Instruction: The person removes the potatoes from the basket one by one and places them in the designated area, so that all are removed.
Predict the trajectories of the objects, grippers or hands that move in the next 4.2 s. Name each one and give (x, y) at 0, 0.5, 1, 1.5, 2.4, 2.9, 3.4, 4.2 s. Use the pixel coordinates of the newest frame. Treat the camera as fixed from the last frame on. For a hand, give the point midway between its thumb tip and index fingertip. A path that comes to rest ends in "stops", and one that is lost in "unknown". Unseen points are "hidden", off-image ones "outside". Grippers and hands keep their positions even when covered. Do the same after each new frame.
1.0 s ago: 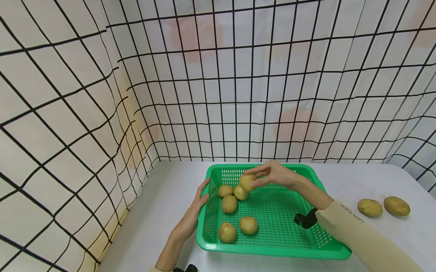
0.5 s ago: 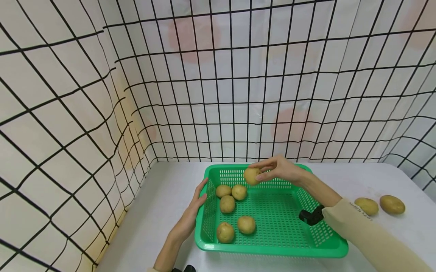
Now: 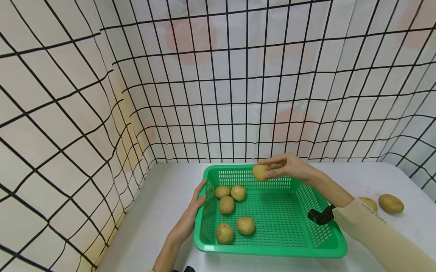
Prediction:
large oval yellow potato: (260, 172) (276, 166) (299, 161) (326, 164) (335, 189) (340, 193) (355, 189) hidden
right hand: (264, 169) (280, 163) (304, 158) (331, 160) (340, 184) (343, 189) (358, 185) unknown

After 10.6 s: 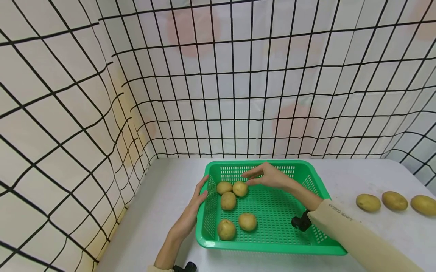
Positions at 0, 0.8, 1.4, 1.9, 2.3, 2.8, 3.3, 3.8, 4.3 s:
pale yellow potato: (240, 189) (239, 190) (239, 191) (239, 192) (240, 192) (241, 188) (241, 184) (243, 177) (242, 176)
right hand: (247, 180) (242, 187) (241, 188) (241, 189) (241, 189) (241, 186) (242, 181) (245, 174) (244, 173)

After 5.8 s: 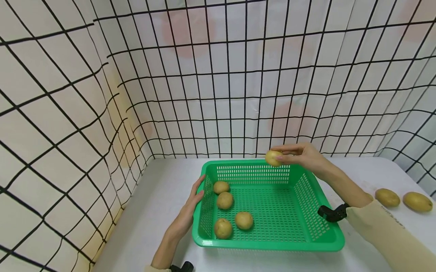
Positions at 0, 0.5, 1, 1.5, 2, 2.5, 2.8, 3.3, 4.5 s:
pale yellow potato: (274, 158) (300, 159) (320, 167) (337, 181) (356, 195) (372, 206) (377, 213) (379, 217) (378, 218)
right hand: (278, 155) (304, 154) (325, 162) (340, 175) (358, 188) (376, 199) (379, 205) (378, 208) (382, 188)

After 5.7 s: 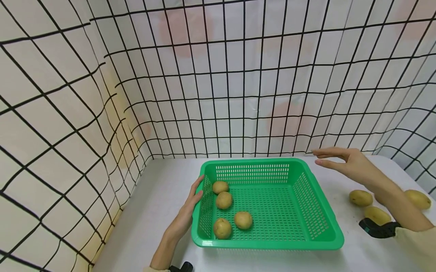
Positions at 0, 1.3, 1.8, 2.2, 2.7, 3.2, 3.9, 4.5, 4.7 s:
right hand: (317, 157) (251, 169) (241, 175) (242, 187) (243, 198) (245, 211) (245, 217) stops

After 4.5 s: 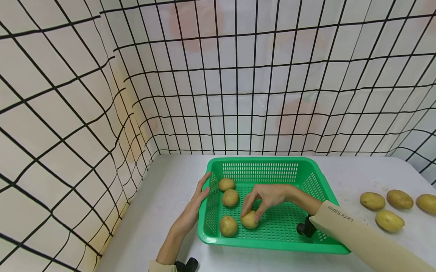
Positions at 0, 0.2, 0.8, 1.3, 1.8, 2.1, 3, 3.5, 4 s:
round yellow-brown potato: (250, 220) (250, 220) (251, 218) (250, 210) (248, 199) (247, 196) (246, 180) (251, 170) (265, 160)
right hand: (251, 218) (252, 218) (252, 216) (251, 208) (250, 198) (250, 194) (248, 178) (253, 169) (268, 159)

